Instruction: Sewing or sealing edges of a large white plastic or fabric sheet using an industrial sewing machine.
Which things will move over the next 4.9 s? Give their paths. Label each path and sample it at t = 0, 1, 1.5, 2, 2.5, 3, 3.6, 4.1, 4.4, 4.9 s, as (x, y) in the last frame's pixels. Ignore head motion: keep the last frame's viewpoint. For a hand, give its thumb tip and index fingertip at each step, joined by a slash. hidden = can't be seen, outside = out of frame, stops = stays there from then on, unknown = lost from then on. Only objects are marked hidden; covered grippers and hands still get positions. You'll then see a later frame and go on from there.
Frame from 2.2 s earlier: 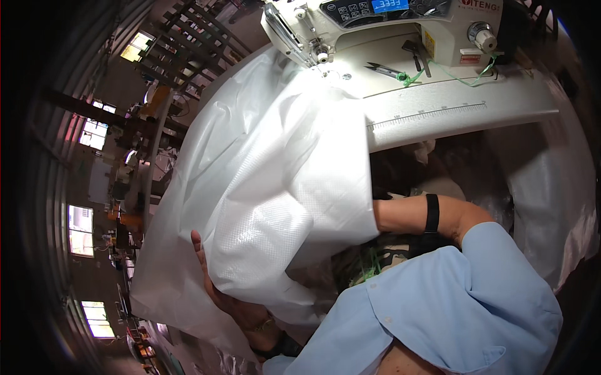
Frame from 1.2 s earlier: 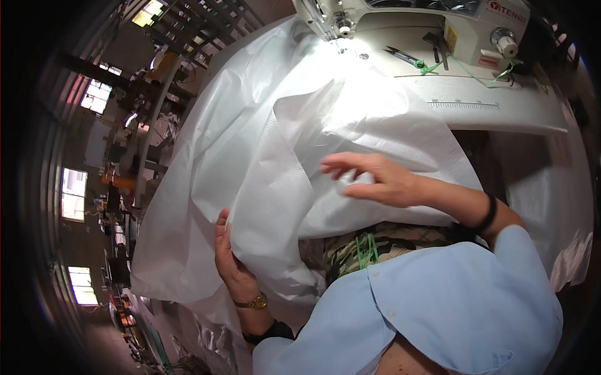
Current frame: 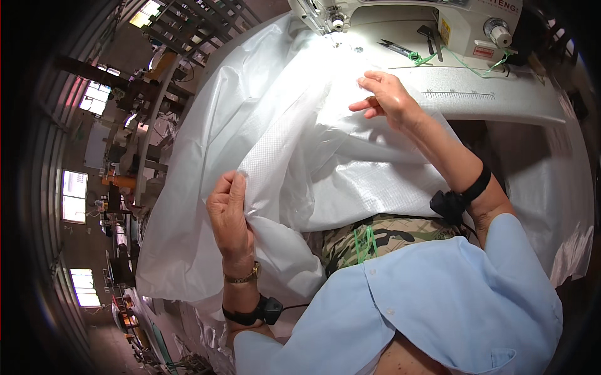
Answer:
large white woven plastic sheet: (258, 159) (276, 164) (284, 167) (288, 162) (282, 161) (273, 164) (255, 181) (259, 176) (254, 161) (249, 160)
left hand: (235, 177)/(249, 176) (329, 211)/(326, 214) (342, 223)/(347, 225) (332, 213)/(338, 219) (323, 214)/(328, 210) (319, 208)/(325, 207) (337, 209)/(340, 212) (324, 211)/(320, 220) (265, 198)/(266, 205) (320, 219)/(320, 218)
right hand: (360, 79)/(360, 81) (362, 244)/(379, 236) (343, 258)/(358, 245) (350, 262)/(354, 252) (355, 208)/(349, 203) (456, 158)/(466, 165) (345, 253)/(368, 245) (334, 287)/(341, 272) (333, 184)/(333, 150) (318, 213)/(293, 192)

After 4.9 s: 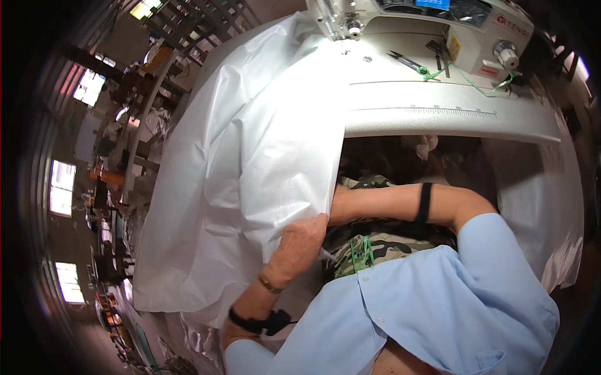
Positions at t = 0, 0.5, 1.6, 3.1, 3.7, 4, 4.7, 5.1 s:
large white woven plastic sheet: (249, 164) (251, 199) (247, 190) (257, 127) (257, 133) (258, 156) (249, 152) (251, 153)
left hand: (320, 229)/(320, 228) (327, 223)/(329, 216) (321, 214)/(319, 202) (354, 149)/(347, 151) (374, 120)/(358, 87) (322, 226)/(302, 207) (202, 281)/(216, 261) (193, 273)/(208, 252)
right hand: (317, 222)/(293, 200) (339, 176)/(337, 170) (343, 152)/(348, 137) (345, 108)/(351, 78) (354, 82)/(351, 74) (361, 108)/(362, 87) (343, 183)/(340, 188) (311, 248)/(296, 250)

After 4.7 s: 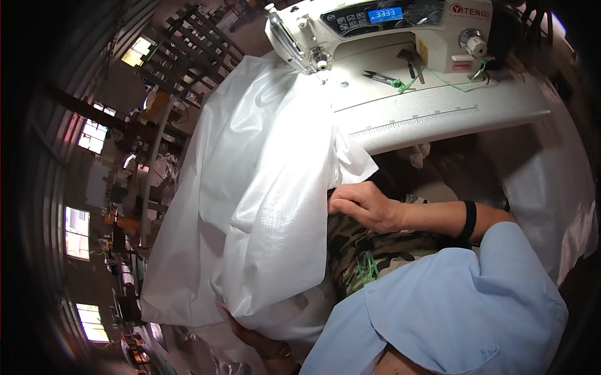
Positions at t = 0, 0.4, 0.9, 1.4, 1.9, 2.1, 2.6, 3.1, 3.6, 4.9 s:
large white woven plastic sheet: (249, 192) (250, 192) (258, 203) (266, 202) (264, 206) (267, 209) (264, 212) (263, 218) (265, 211) (267, 217)
left hand: (224, 311)/(235, 293) (215, 304)/(226, 285) (319, 264)/(305, 248) (309, 222)/(311, 219) (321, 221)/(318, 220) (337, 223)/(336, 225) (330, 223)/(328, 215) (338, 222)/(337, 221) (343, 224)/(346, 224) (350, 226)/(353, 224)
right hand: (335, 207)/(335, 211) (313, 269)/(303, 273) (325, 288)/(327, 282) (363, 194)/(363, 186) (359, 224)/(365, 230) (350, 234)/(358, 232) (350, 228)/(363, 225) (350, 237)/(355, 240) (348, 249)/(353, 242) (353, 244)/(359, 240)

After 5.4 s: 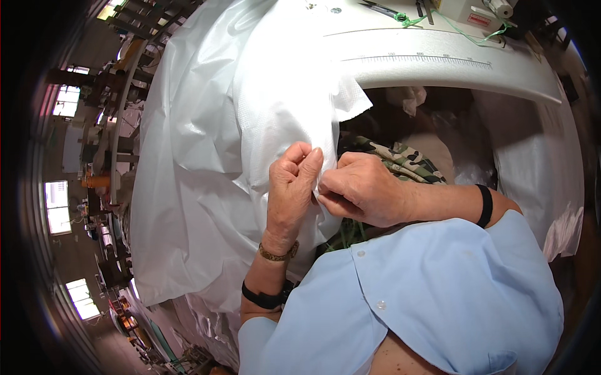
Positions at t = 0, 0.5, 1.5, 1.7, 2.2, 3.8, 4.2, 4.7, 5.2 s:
large white woven plastic sheet: (235, 145) (231, 139) (225, 162) (218, 166) (216, 167) (217, 166) (215, 169) (214, 167) (219, 169)
left hand: (316, 149)/(322, 162) (298, 153)/(298, 141) (316, 153)/(315, 116) (318, 151)/(319, 110) (320, 138)/(322, 113) (315, 134)/(317, 144) (327, 137)/(298, 105) (312, 131)/(306, 109) (311, 128)/(309, 109)
right hand: (325, 197)/(337, 193) (315, 195)/(315, 185) (355, 101)/(357, 106) (341, 106)/(342, 100) (330, 116)/(323, 109) (330, 123)/(317, 119) (329, 127)/(325, 119) (319, 104)/(315, 95) (320, 85)/(318, 67)

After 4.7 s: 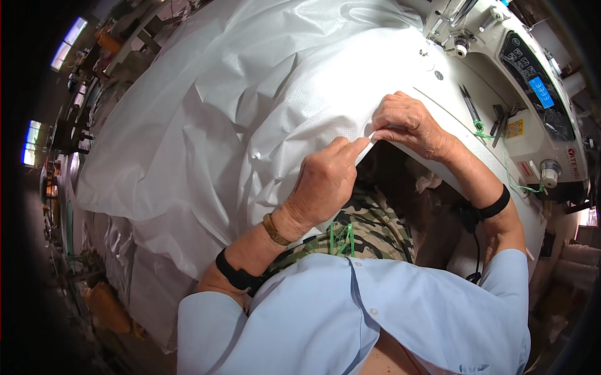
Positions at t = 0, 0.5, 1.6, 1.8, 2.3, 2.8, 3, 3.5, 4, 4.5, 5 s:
large white woven plastic sheet: (239, 122) (240, 125) (267, 75) (267, 73) (281, 70) (269, 69) (267, 69) (259, 82) (287, 84) (275, 91) (295, 90)
left hand: (354, 160)/(365, 139) (354, 155)/(365, 139) (394, 104)/(387, 106) (407, 91)/(404, 94) (391, 101)/(388, 97) (398, 85)/(393, 84) (398, 80)/(394, 80) (406, 81)/(405, 76) (261, 36)/(254, 16) (185, 69)/(186, 63) (249, 99)/(258, 74)
right hand: (374, 141)/(377, 130) (385, 125)/(393, 108) (404, 90)/(414, 81) (415, 83)/(417, 75) (420, 82)/(413, 76) (418, 84)/(416, 77) (416, 83)/(416, 76) (415, 88)/(418, 74) (418, 96)/(422, 76) (431, 89)/(433, 89) (350, 171)/(356, 167)

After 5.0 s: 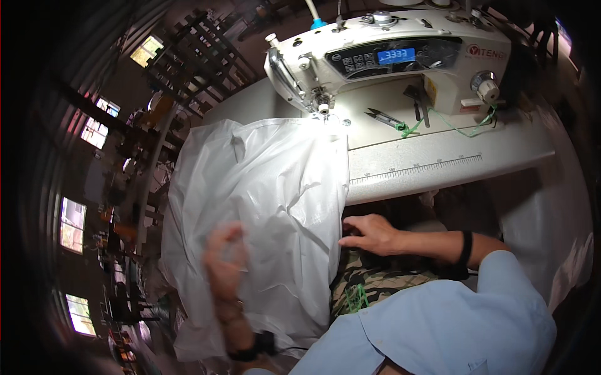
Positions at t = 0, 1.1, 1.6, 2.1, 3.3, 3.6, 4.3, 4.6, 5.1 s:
large white woven plastic sheet: (263, 220) (199, 232) (198, 230) (256, 233) (259, 252) (257, 239) (262, 235) (255, 238) (256, 243)
left hand: (242, 243)/(236, 226) (125, 310)/(116, 315) (75, 261)/(70, 287) (226, 283)/(230, 280) (254, 257)/(248, 252) (324, 271)/(325, 259) (307, 254)/(305, 238) (298, 244)/(300, 239) (302, 233)/(301, 239)
right hand: (340, 241)/(348, 232) (274, 243)/(280, 216) (301, 341)/(300, 326) (319, 260)/(316, 263) (337, 252)/(339, 242) (319, 243)/(317, 241) (321, 308)/(325, 304) (318, 302)/(324, 295) (324, 240)/(331, 249)

